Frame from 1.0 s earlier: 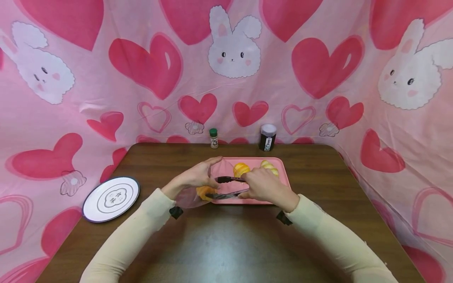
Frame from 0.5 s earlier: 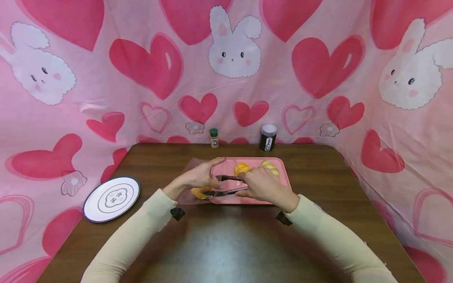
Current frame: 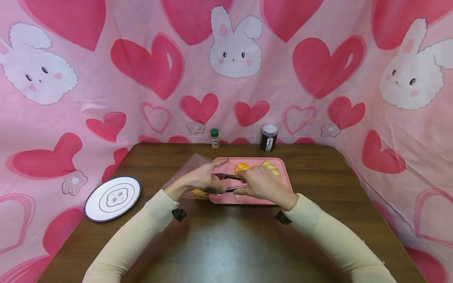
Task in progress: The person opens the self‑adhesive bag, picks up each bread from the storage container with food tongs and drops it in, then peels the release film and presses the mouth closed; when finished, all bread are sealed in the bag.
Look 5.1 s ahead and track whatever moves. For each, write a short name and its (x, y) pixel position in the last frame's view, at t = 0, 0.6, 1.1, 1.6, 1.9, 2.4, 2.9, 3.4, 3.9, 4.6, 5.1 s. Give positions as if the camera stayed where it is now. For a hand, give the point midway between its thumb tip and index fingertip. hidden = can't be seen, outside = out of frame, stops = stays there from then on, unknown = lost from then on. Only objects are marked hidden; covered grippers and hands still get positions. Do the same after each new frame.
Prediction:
clear plastic self-adhesive bag: (195, 177) (197, 187) (194, 187) stops
black-tipped metal food tongs: (236, 183) (239, 183) (243, 178) (261, 168) (268, 165) (269, 174) (270, 176) (269, 176) (269, 170) (260, 175) (255, 178)
small golden croissant: (243, 170) (243, 170) (243, 170) (243, 170) (243, 170) (243, 170) (243, 170) (242, 170) (237, 161) (222, 169) (221, 177)
left hand: (227, 175) (218, 174) (212, 172) (208, 171) stops
right hand: (237, 188) (240, 187) (248, 182) (262, 172) (271, 169) (274, 178) (274, 179) (273, 179) (274, 174) (266, 180) (263, 185)

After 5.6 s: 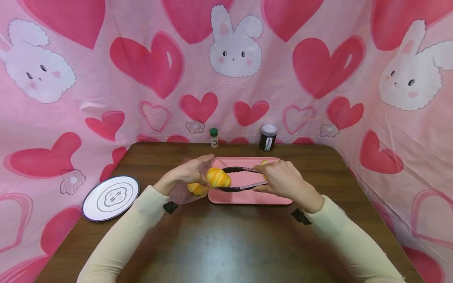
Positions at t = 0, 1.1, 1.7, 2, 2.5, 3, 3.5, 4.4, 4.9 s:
black-tipped metal food tongs: (248, 178) (242, 182) (239, 180) stops
small golden croissant: (219, 178) (216, 185) (213, 181) (214, 181) (214, 181) (213, 179) (212, 179) stops
left hand: (212, 171) (216, 170) (220, 172) (217, 169) (216, 170) (221, 172) (222, 173) (217, 169) (219, 170)
right hand: (254, 182) (249, 186) (242, 185) stops

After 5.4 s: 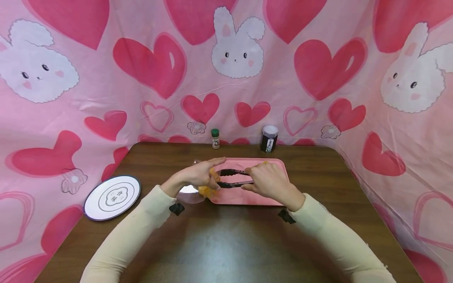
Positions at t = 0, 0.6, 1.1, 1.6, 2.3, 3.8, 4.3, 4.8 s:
black-tipped metal food tongs: (241, 178) (239, 178) (242, 178) (254, 171) (283, 168) (298, 183) (298, 182) (294, 179)
small golden croissant: (214, 176) (211, 177) (210, 175) (208, 172) stops
long pale yellow striped bread: (268, 169) (268, 169) (268, 169) (268, 169) (268, 169) (268, 169) (268, 178) (250, 171)
left hand: (223, 174) (221, 172) (217, 171) (214, 170) (210, 167) stops
right hand: (245, 185) (242, 184) (246, 184) (258, 177) (288, 173) (304, 192) (306, 189) (302, 184)

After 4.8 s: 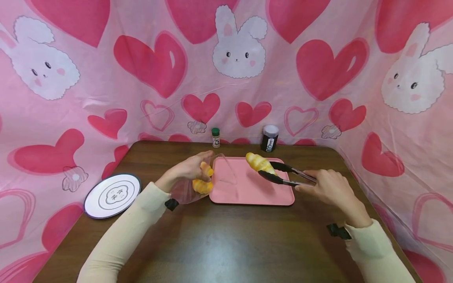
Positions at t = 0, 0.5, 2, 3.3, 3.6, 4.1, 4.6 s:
black-tipped metal food tongs: (294, 178) (286, 178) (253, 174) (252, 177) (249, 175) (243, 175) (242, 178)
long pale yellow striped bread: (260, 165) (244, 169) (223, 177) (215, 180) (213, 180) (208, 180) (206, 183)
right hand: (302, 183) (292, 183) (261, 180) (258, 183) (255, 179) (252, 180) (249, 183)

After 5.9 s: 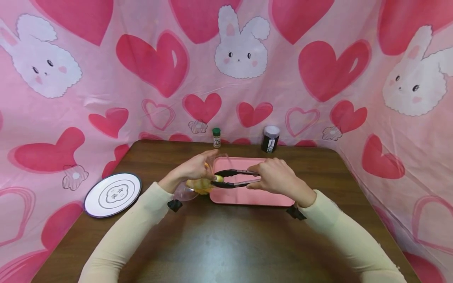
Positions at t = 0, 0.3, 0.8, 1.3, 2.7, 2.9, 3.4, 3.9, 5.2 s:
black-tipped metal food tongs: (244, 178) (245, 178) (245, 177) (247, 177) (249, 174) (259, 172) (282, 163) (307, 160) (310, 170)
right hand: (248, 182) (248, 183) (248, 183) (252, 183) (255, 177) (264, 175) (285, 167) (311, 167) (315, 185)

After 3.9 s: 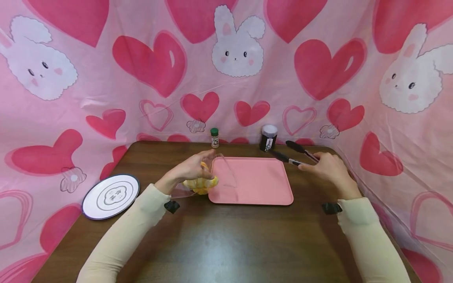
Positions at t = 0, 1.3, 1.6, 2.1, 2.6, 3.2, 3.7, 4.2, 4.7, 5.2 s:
clear plastic self-adhesive bag: (197, 179) (197, 177) (197, 173) (204, 168) (214, 162) (220, 163) (222, 161) (223, 162) (233, 162) (250, 167)
black-tipped metal food tongs: (303, 159) (307, 169) (307, 171) (313, 177) stops
small golden croissant: (205, 167) (202, 165) (200, 164) (211, 176) (221, 168) (228, 168) (228, 166) (230, 167) (244, 167) (262, 170)
long pale yellow striped bread: (201, 183) (198, 181) (198, 178) (201, 171) (211, 164) (218, 166) (219, 164) (221, 164) (231, 166) (248, 172)
left hand: (214, 165) (210, 161) (205, 156) (202, 147) (210, 138) (219, 141) (219, 139) (219, 137) (219, 137) (213, 142)
right hand: (308, 166) (313, 184) (313, 177) (301, 160) (268, 163) (235, 170) (231, 168) (234, 162) (247, 147) (257, 142)

